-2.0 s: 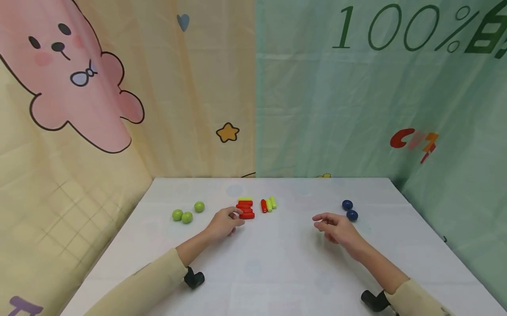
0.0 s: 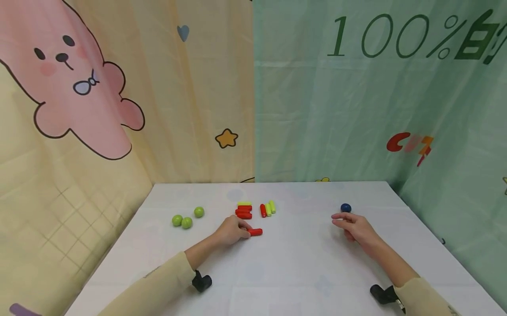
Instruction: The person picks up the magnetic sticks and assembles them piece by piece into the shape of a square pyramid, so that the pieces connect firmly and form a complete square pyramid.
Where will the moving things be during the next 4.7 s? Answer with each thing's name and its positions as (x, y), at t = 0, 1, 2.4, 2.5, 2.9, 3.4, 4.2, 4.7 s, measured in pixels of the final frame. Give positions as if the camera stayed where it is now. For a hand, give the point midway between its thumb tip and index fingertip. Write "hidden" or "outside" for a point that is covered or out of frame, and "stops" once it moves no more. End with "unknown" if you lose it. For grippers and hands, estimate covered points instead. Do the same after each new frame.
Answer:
red magnetic stick: (255, 233) (265, 245) (270, 245) (271, 244) stops
dark blue ball: (350, 218) (350, 218) (350, 220) (350, 220) (349, 220) (345, 224) (318, 230) (304, 234)
left hand: (250, 235) (259, 248) (265, 247) stops
right hand: (332, 220) (348, 217) (351, 218) (351, 219) (351, 221) (346, 224) (318, 230) (303, 234)

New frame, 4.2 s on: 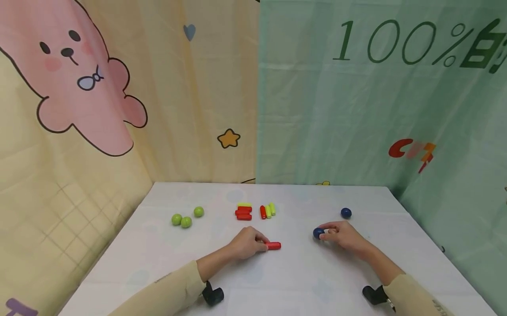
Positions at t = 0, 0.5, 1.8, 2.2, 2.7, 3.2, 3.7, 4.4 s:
red magnetic stick: (273, 246) (273, 246) (282, 241) stops
dark blue ball: (318, 233) (304, 237) (297, 240) stops
left hand: (267, 249) (268, 248) (277, 242) (277, 241) (278, 241) (279, 241) (277, 237) (257, 235)
right hand: (318, 234) (303, 237) (295, 240) stops

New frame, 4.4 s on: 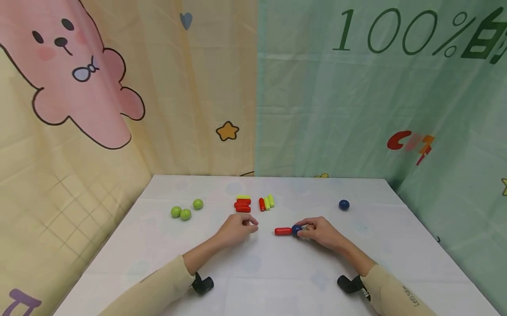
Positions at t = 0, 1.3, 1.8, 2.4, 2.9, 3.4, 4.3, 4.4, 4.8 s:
green ball: (185, 214) (185, 214) (185, 214) (185, 214) (186, 215) (189, 217) (199, 218) (201, 219) (213, 220)
left hand: (256, 228) (203, 214) (190, 211) (184, 212) (185, 214) (187, 216) (197, 218) (200, 218) (212, 219)

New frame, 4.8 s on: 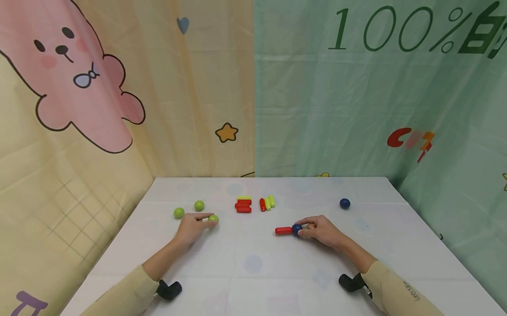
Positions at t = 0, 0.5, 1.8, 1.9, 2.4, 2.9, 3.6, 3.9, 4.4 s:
green ball: (213, 220) (230, 222) (261, 228) (263, 229) (269, 230) stops
left hand: (213, 220) (230, 221) (263, 229) (264, 230) (270, 231) stops

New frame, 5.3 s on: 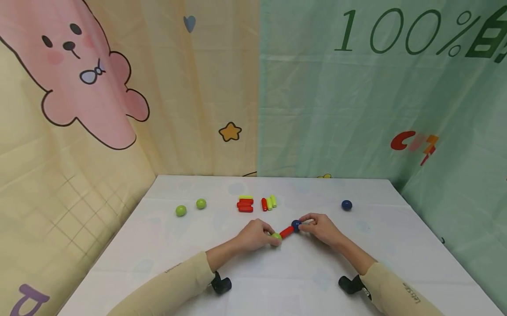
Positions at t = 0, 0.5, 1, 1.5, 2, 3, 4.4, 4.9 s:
red magnetic stick: (287, 232) (290, 234) (297, 235) stops
green ball: (276, 239) (283, 245) (298, 250) (302, 249) stops
left hand: (277, 242) (283, 250) (297, 256) (300, 255) (291, 248) (271, 216) (263, 211) (265, 205)

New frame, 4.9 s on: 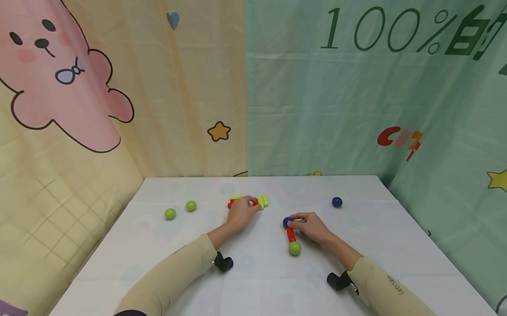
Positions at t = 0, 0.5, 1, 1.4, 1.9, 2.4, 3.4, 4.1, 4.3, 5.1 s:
red magnetic stick: (256, 204) (256, 203) (256, 203) (257, 204) (257, 209) (259, 216) (263, 218) (269, 223) (273, 223) (276, 224)
left hand: (257, 205) (255, 206) (253, 210) (252, 211) (252, 218) (252, 221) (264, 221) (268, 226) (272, 227) (274, 226)

